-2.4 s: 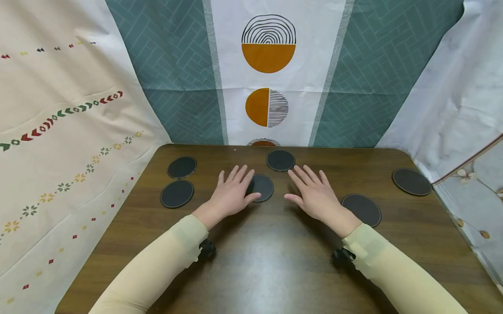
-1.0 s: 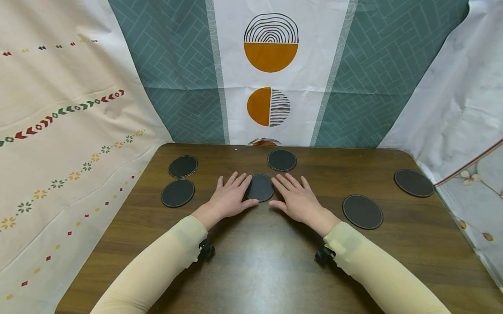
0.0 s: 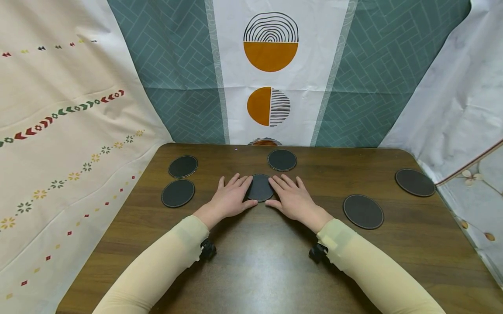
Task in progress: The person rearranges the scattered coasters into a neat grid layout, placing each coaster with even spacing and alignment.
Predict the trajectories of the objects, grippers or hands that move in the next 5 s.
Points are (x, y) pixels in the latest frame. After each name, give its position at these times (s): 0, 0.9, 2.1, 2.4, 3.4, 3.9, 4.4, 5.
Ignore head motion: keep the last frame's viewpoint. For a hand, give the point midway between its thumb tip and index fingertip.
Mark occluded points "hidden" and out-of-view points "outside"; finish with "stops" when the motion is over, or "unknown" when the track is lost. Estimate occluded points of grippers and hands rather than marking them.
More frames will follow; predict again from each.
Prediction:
round black coaster: (260, 188) (264, 190) (282, 194) stops

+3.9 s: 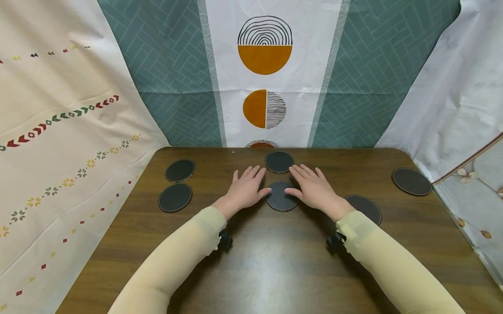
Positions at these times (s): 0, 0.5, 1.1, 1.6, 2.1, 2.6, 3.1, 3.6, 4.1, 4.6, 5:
left hand: (266, 179) (267, 167) (269, 163) (270, 162) unknown
right hand: (286, 179) (287, 170) (286, 165) (286, 164) (286, 164) (287, 168) unknown

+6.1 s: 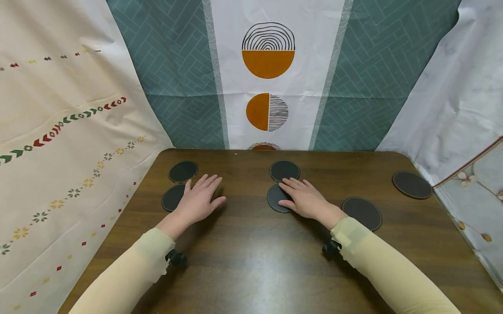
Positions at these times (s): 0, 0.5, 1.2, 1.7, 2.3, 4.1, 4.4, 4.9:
round black coaster: (178, 197) (178, 197) (178, 197) (178, 197) (179, 198) (196, 197) (206, 197) (224, 196)
left hand: (220, 189) (199, 192) (181, 198) (180, 199) (179, 198) (194, 197) (204, 196) (222, 195)

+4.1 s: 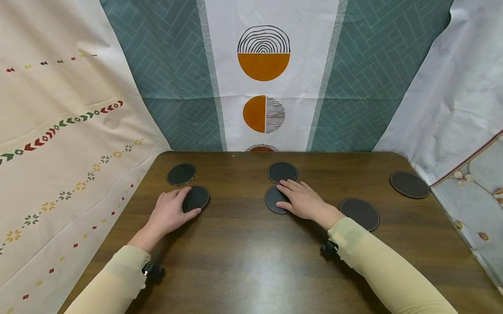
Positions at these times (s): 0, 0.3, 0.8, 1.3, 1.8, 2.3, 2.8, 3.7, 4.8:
round black coaster: (193, 200) (204, 199) (221, 198) (237, 196) (247, 196) stops
left hand: (191, 199) (201, 199) (219, 197) (235, 196) (246, 197) (249, 198) stops

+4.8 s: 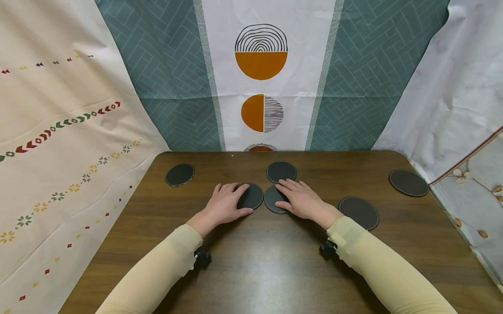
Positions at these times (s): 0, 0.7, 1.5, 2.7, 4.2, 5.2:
left hand: (249, 199) (239, 192) (207, 178) (181, 171) stops

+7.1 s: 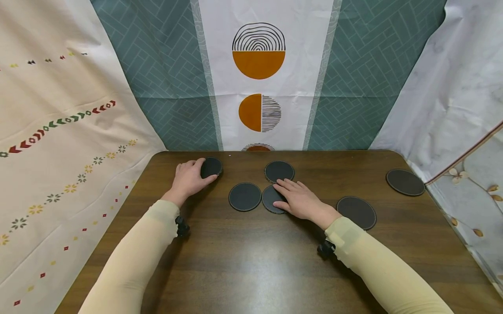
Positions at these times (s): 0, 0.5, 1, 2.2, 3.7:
round black coaster: (209, 169) (218, 168) (229, 168) (246, 169) (249, 171)
left hand: (206, 168) (216, 167) (228, 167) (245, 170) (249, 182)

